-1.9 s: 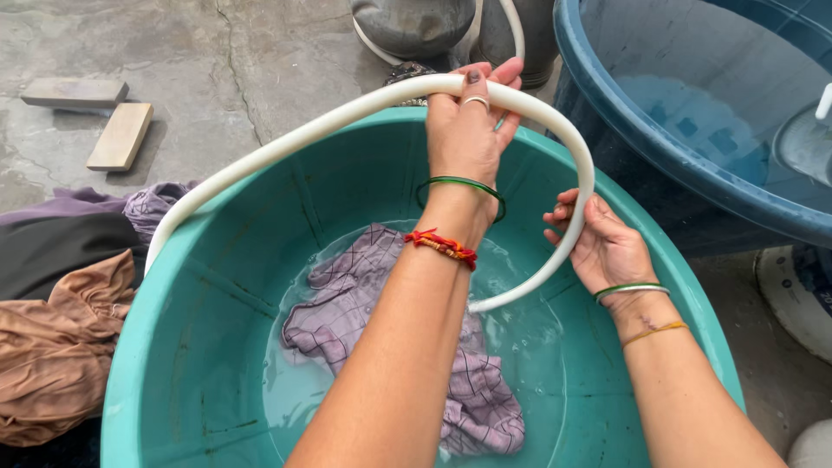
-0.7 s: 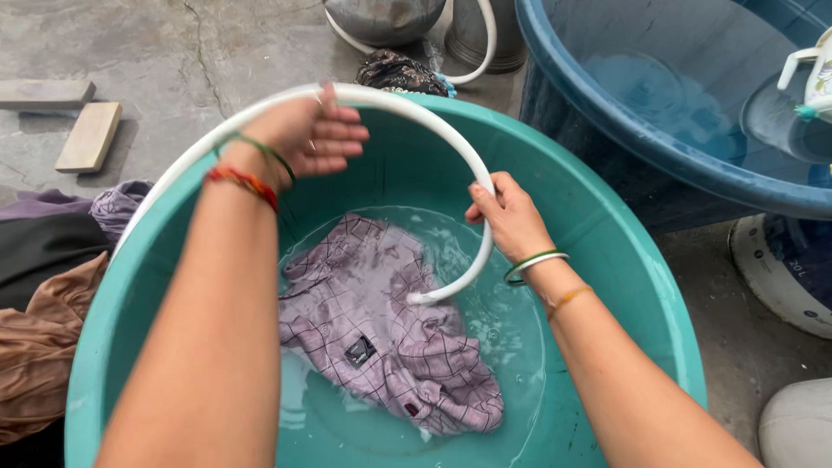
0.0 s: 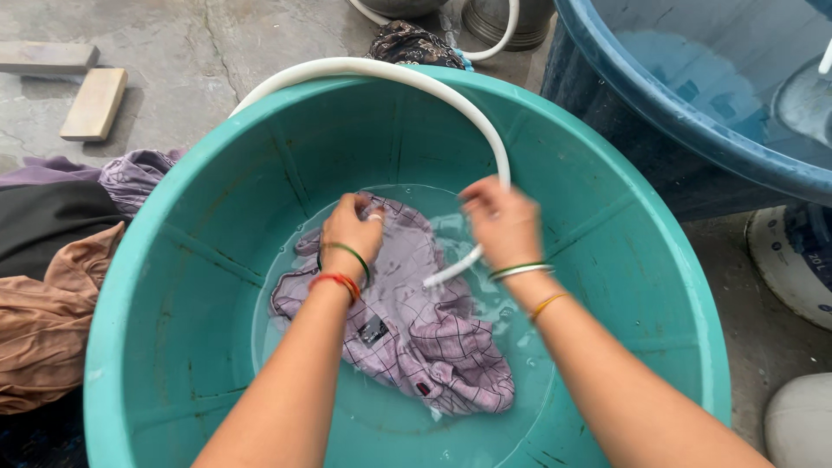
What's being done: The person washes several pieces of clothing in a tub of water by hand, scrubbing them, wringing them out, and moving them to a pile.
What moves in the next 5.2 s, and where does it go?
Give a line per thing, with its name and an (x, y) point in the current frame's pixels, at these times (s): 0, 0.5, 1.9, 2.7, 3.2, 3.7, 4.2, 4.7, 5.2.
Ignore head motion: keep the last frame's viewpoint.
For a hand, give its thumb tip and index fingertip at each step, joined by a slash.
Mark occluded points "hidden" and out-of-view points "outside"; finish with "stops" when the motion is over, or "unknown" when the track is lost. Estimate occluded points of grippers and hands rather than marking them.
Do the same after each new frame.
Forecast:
purple checked shirt: (406, 312) (406, 313) (385, 314) (414, 299) (367, 286) (354, 284) (423, 262) (499, 249) (492, 44)
left hand: (378, 212)/(364, 204) (410, 295)/(391, 253) (316, 271)/(309, 235) (398, 244)/(371, 197) (405, 322)/(391, 266) (471, 290)/(396, 228) (382, 272)/(372, 242) (369, 112)/(362, 109) outside
right hand: (473, 204)/(469, 196) (411, 293)/(410, 254) (431, 291)/(452, 268) (445, 217)/(454, 204) (431, 287)/(420, 248) (419, 238)/(450, 217) (467, 191)/(468, 192) (413, 230)/(402, 126) (362, 165)/(394, 122)

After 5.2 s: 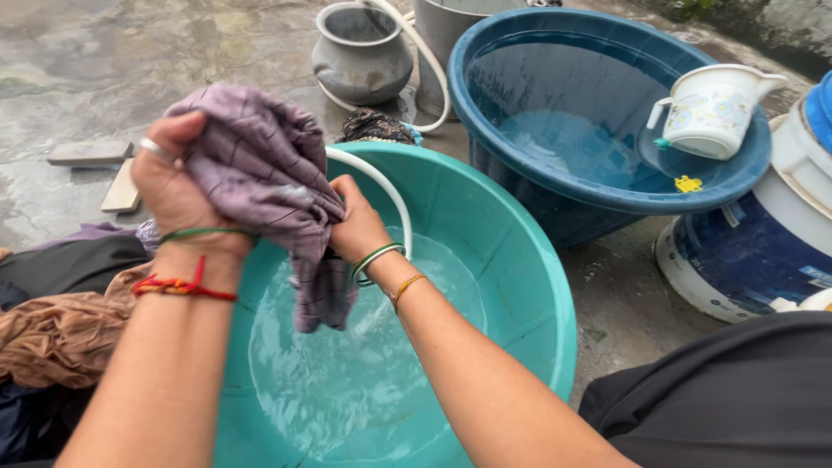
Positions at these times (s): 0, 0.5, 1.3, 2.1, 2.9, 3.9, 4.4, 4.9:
purple checked shirt: (273, 182) (324, 251) (340, 243) (348, 253) (329, 270) (338, 290) (327, 241) (343, 139)
left hand: (186, 118)/(198, 116) (259, 252)/(336, 253) (339, 221)/(320, 209) (310, 217)/(325, 215) (315, 221)/(317, 220) (328, 226)/(347, 231) (245, 173)/(317, 183) (296, 171)/(316, 178)
right hand: (301, 221)/(326, 191) (321, 250)/(277, 228) (350, 232)/(336, 245) (350, 233)/(336, 229) (329, 302)/(348, 261) (351, 337)/(340, 321) (331, 302)/(331, 282) (348, 177)/(349, 173)

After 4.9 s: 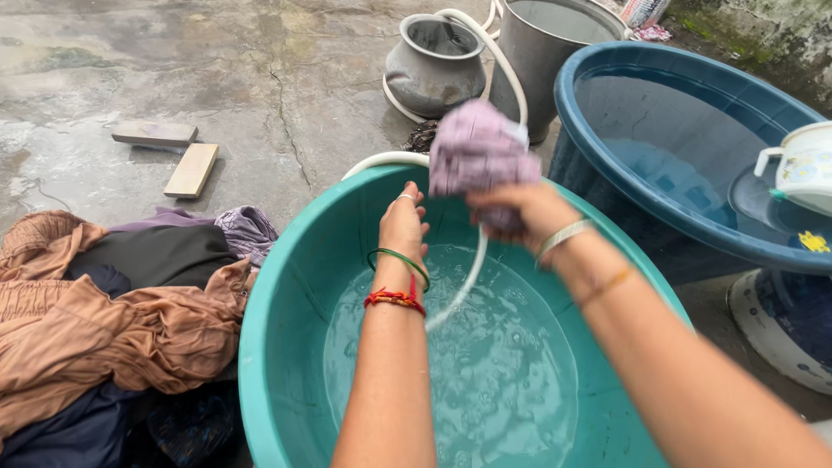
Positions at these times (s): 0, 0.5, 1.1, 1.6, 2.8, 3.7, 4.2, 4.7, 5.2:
purple checked shirt: (481, 159) (455, 134) (391, 153) stops
tan-brown garment: (98, 331) (98, 331) (98, 331) (98, 331) (156, 313) (502, 265) (456, 221) (440, 339) (425, 346)
left hand: (413, 185)/(420, 193) (399, 183)/(408, 185) (407, 196)/(413, 197) (235, 210)/(219, 200) (383, 126)/(369, 78) (407, 351)/(371, 309) (396, 124)/(384, 126) (410, 336)/(401, 320) (426, 357)/(392, 318)
right hand: (479, 198)/(474, 193) (488, 108)/(508, 100) (444, 226)/(439, 208) (375, 282)/(368, 272) (330, 360)/(335, 240) (570, 185)/(542, 174) (610, 127)/(559, 120) (518, 333)/(525, 324) (427, 348)/(429, 307)

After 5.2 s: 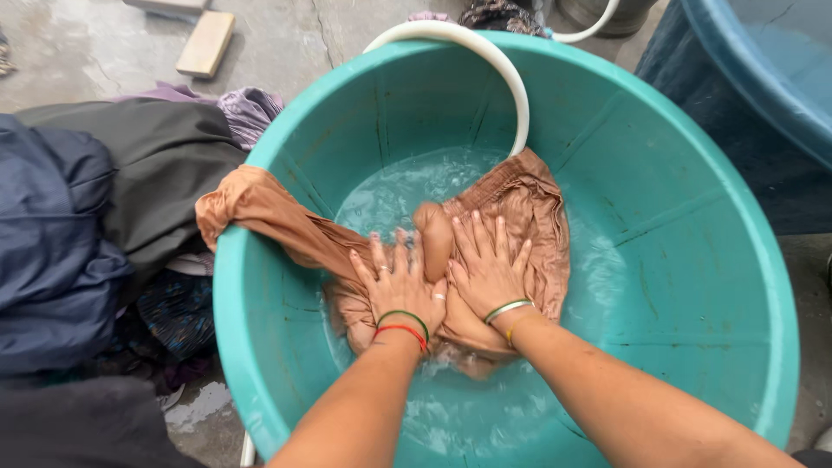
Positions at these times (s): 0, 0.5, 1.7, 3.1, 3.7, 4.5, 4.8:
tan-brown garment: (449, 266) (445, 262) (505, 304) (478, 238) (470, 237) (479, 240) (474, 247)
left hand: (448, 279)/(415, 231) (456, 272)/(440, 231) (661, 148)/(631, 173) (473, 280)/(477, 228) (457, 199)/(463, 151) (490, 281)/(482, 239) (491, 297)/(492, 245)
right hand: (451, 269)/(459, 224) (465, 249)/(469, 221) (517, 194)/(494, 199) (483, 280)/(483, 237) (480, 219)/(480, 188) (502, 258)/(505, 216) (494, 268)/(500, 230)

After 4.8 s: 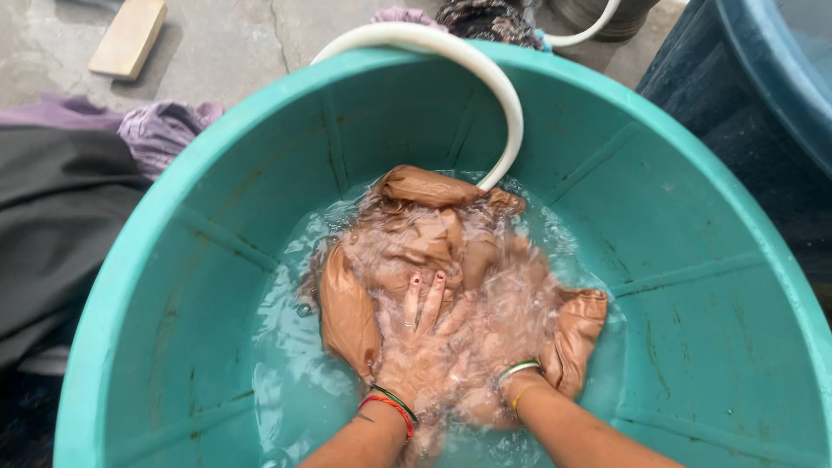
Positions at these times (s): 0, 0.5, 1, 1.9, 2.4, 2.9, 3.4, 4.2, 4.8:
tan-brown garment: (449, 292) (450, 290) (443, 294) (506, 363) (594, 389) (442, 346) (431, 323) (427, 323) (437, 337)
left hand: (467, 357)/(469, 295) (441, 249)/(437, 188) (430, 260)/(410, 202) (449, 300)/(454, 240) (433, 136)/(482, 44) (423, 281)/(422, 253) (427, 295)/(430, 243) (399, 269)/(397, 234) (432, 242)/(420, 242)
right hand: (473, 312)/(480, 266) (462, 281)/(470, 249) (470, 255)/(479, 247) (625, 363)/(589, 326) outside (499, 283)/(500, 235) (455, 299)/(456, 256) (427, 295)/(429, 252) (520, 236)/(527, 239)

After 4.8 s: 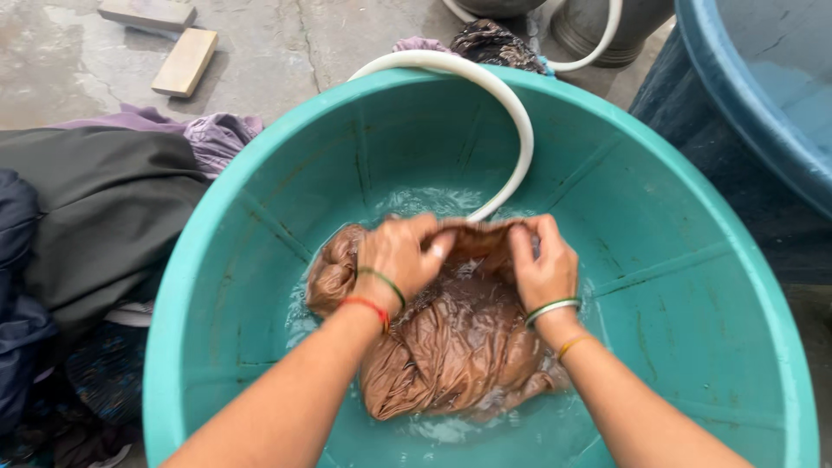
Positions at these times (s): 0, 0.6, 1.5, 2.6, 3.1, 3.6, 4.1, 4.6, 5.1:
tan-brown garment: (445, 319) (434, 318) (464, 286) (515, 381) (587, 398) outside (716, 313) (671, 205) (618, 230)
left hand: (442, 234)/(432, 236) (414, 264)/(410, 248) (588, 126)/(588, 137) (348, 170)/(339, 194) (388, 330)/(386, 302) outside outside/(511, 249) (448, 159)/(473, 149) (759, 42)/(734, 36)
right hand: (519, 231)/(526, 235) (486, 304)/(493, 275) (542, 227)/(539, 221) (639, 430)/(637, 315) outside (624, 396)/(627, 263) unknown

